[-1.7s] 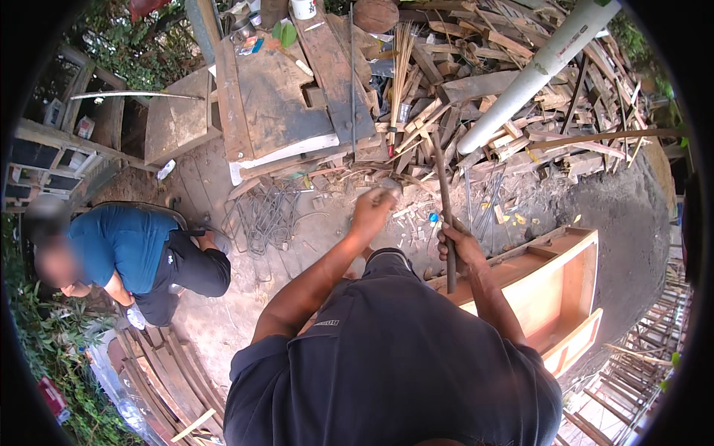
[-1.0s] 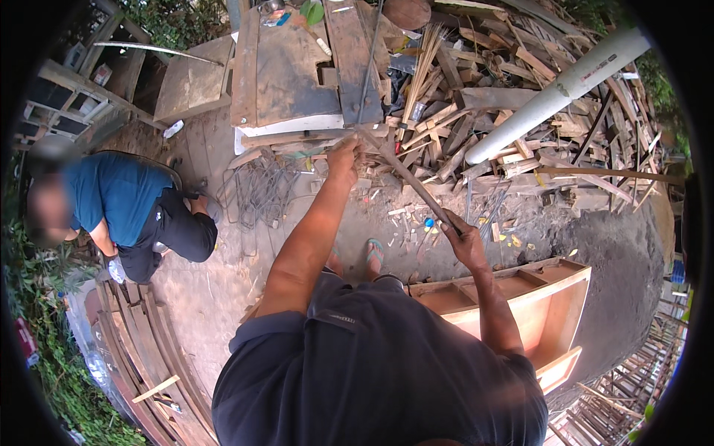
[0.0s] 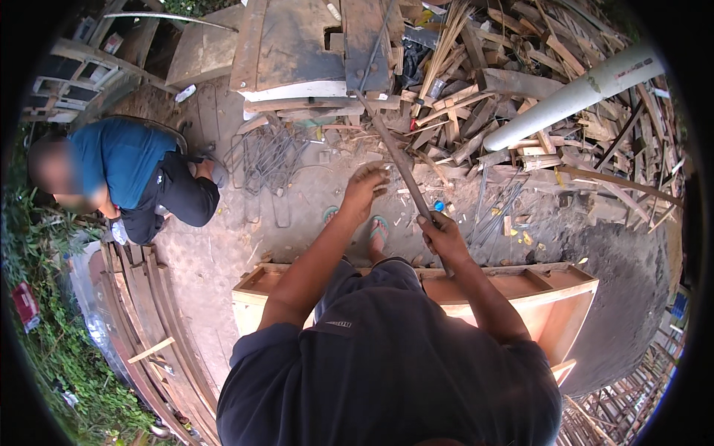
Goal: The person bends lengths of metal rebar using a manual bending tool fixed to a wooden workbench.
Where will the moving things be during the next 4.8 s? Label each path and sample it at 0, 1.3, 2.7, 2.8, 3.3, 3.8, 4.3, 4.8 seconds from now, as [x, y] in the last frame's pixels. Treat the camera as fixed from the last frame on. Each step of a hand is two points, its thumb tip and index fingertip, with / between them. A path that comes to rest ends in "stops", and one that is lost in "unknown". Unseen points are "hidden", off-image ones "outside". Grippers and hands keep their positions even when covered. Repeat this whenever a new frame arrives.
rusty metal bending lever: [408, 178] [334, 182] [279, 86] [282, 80] [302, 59] [308, 53] [272, 58] [186, 89]
left hand: [382, 173]/[383, 166] [279, 265]/[299, 255] [200, 32]/[198, 36] [206, 16]/[205, 22] outside outside outside unknown
right hand: [420, 220]/[422, 228] [302, 222]/[313, 236] [415, 65]/[405, 72] [416, 65]/[407, 72] [416, 69]/[401, 73] [407, 66]/[398, 77] [378, 55]/[391, 58] [379, 40]/[375, 40]

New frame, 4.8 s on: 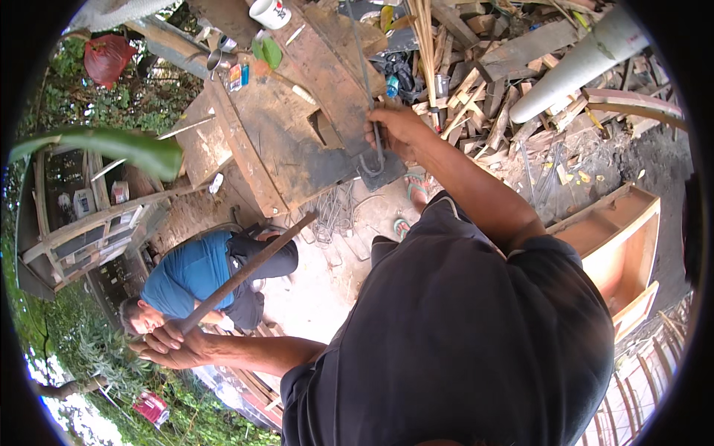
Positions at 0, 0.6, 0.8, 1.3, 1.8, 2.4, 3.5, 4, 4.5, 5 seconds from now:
rusty metal bending lever: [243, 273] [319, 302] [342, 300] [424, 256] [490, 233] [489, 231] [492, 244] [432, 296] [377, 324] [382, 302]
length of steel rebar: [367, 89] [521, 169] [546, 217] [554, 209] [554, 164] [546, 137] hidden hidden hidden hidden
length of steel rebar: hidden hidden hidden hidden hidden hidden [601, 212] [578, 220] [590, 270] [385, 148]
left hand: [143, 351]/[132, 342] [222, 332]/[207, 305] [274, 293]/[265, 271] [397, 228]/[398, 222] [470, 209]/[469, 208] [476, 212]/[472, 212] [486, 228]/[484, 225] [427, 278]/[428, 272] [358, 306]/[358, 300] [358, 288]/[357, 280]
right hand: [369, 115]/[365, 114] [544, 216]/[541, 205] [553, 253]/[549, 247] [573, 245]/[569, 244] [571, 180]/[571, 178] [549, 149]/[550, 146] [646, 227]/[638, 223] [651, 258]/[643, 242] [621, 318]/[621, 301] [407, 204]/[396, 201]

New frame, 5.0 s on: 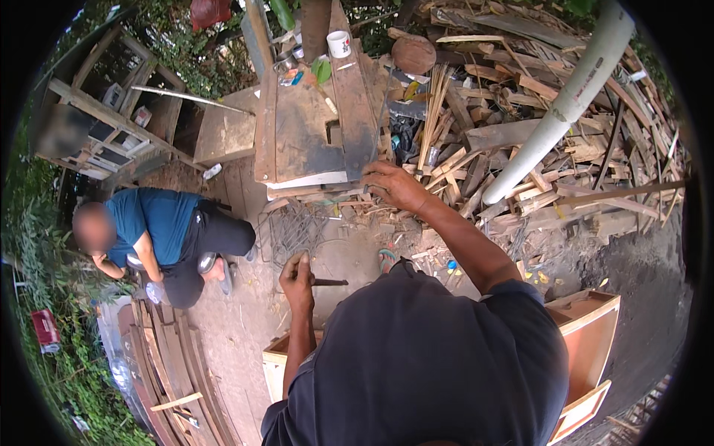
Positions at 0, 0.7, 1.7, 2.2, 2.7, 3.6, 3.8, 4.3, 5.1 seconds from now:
rusty metal bending lever: [321, 282] [351, 226] [354, 219] [330, 234] [405, 234] [412, 243] [409, 237] [413, 245] [397, 256]
left hand: [306, 256]/[307, 252] [355, 198]/[358, 200] [362, 197]/[362, 200] [292, 212]/[304, 215] [388, 261]/[389, 252] [451, 301]/[453, 296] [451, 289]/[453, 285] [446, 288]/[447, 284] [430, 316]/[433, 315]
right hand: [373, 190]/[366, 181] [368, 167]/[363, 161] [370, 146]/[378, 150] [397, 168]/[401, 183] [425, 216]/[418, 216] [413, 255]/[413, 234] [409, 246]/[409, 227] [406, 242]/[405, 223] [387, 250]/[387, 242]

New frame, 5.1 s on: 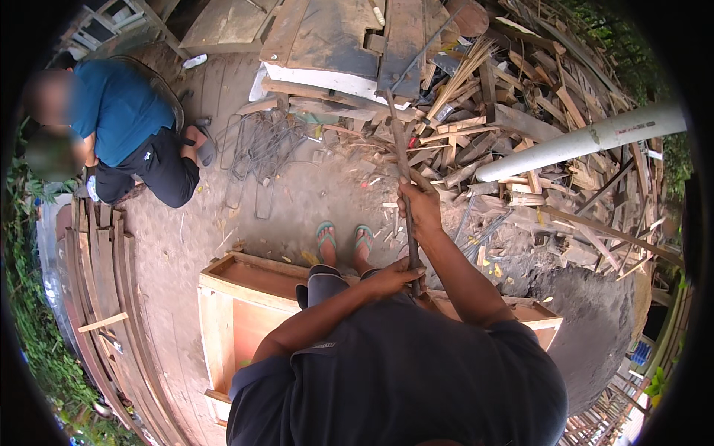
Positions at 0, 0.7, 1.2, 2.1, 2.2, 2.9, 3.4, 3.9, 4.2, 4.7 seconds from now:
rusty metal bending lever: [406, 192] [355, 172] [301, 136] [306, 74] [309, 76] [322, 63] [328, 60] [311, 36] [247, 54] [277, 70]
length of steel rebar: [424, 49] [424, 49] [424, 49] [424, 49] [424, 49] [424, 49] [424, 49] [424, 49] [429, 38] [488, 113]
left hand: [422, 271]/[423, 271] [272, 263]/[289, 248] [162, 179]/[176, 172] [231, 2]/[237, 6] outside/[241, 2] outside outside outside outside/[135, 1] outside
right hand: [400, 180]/[399, 172] [342, 159]/[345, 180] [282, 124]/[279, 133] [354, 37]/[345, 48] [459, 103]/[447, 111] [446, 94]/[427, 100] [439, 97]/[419, 98] [416, 62]/[425, 73] [410, 55]/[418, 63] [469, 136]/[465, 134]

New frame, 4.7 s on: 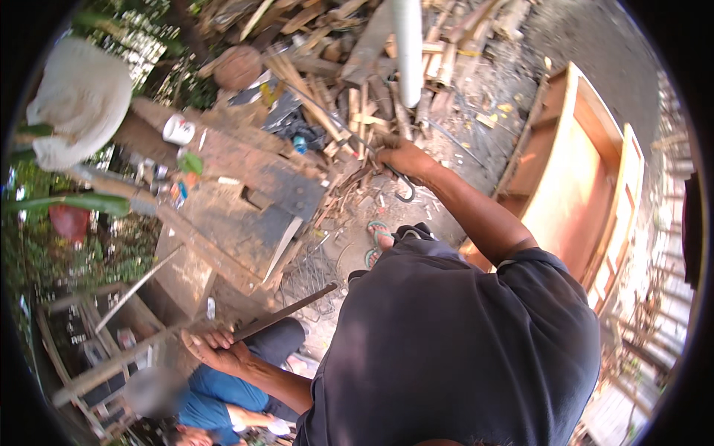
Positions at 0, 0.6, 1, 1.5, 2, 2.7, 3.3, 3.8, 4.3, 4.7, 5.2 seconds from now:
rusty metal bending lever: [277, 316] [358, 272] [422, 208] [433, 190] [425, 209] [428, 212] [382, 301] [365, 337] [363, 267] [361, 262] [360, 256]
length of steel rebar: [357, 136] [501, 201] [503, 138] [471, 93] hidden hidden hidden hidden hidden hidden hidden
length of steel rebar: hidden hidden hidden hidden [453, 134] [462, 145] [478, 183] [384, 198] [290, 177] [271, 162] [270, 160]
left hand: [194, 340]/[183, 326] [317, 246]/[316, 241] [391, 187]/[390, 187] [397, 175]/[395, 175] [398, 206]/[397, 207] [407, 212]/[406, 212] [363, 291]/[362, 286] [356, 316]/[352, 313] [346, 238]/[341, 237] [329, 212]/[333, 218] [330, 215]/[338, 224]
right hand: [375, 157]/[372, 155] [504, 220]/[499, 223] [514, 167]/[509, 165] [475, 100]/[475, 97] [433, 131]/[430, 128] [470, 165]/[466, 168] [503, 222]/[490, 217] [429, 243]/[412, 229] [325, 214]/[320, 206] [302, 193]/[312, 190] [296, 188]/[300, 182]

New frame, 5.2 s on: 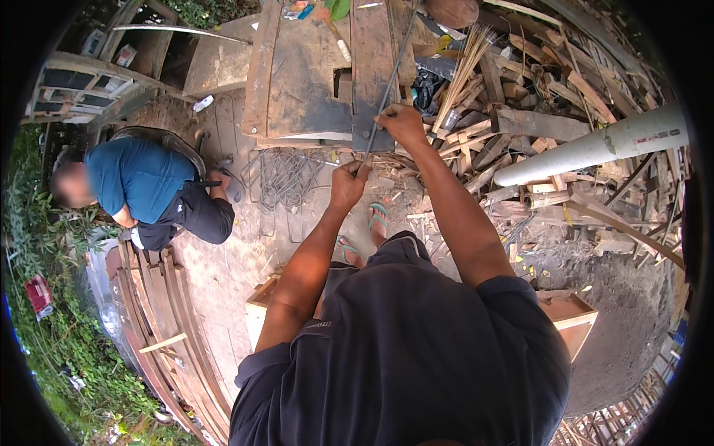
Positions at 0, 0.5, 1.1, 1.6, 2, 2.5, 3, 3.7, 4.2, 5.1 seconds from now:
rusty metal bending lever: [349, 214] [352, 209] [331, 206] [378, 233] [467, 218] [424, 207] [422, 204] [407, 227] [406, 227] [356, 233]
left hand: [370, 164]/[364, 176] [364, 167]/[363, 166] [310, 172]/[319, 176] [382, 260]/[384, 256] [377, 243]/[383, 241] [406, 193]/[410, 189] [404, 182]/[406, 178] [390, 191]/[391, 186] [361, 150]/[365, 149] [333, 312]/[347, 312]
right hand: [377, 118]/[384, 118] [376, 119]/[385, 120] [398, 115]/[401, 130] [397, 211]/[385, 218] [457, 232]/[454, 219] [438, 264]/[444, 250] [449, 246]/[453, 229] [416, 264]/[419, 244] [412, 259]/[410, 252] [346, 256]/[343, 269]

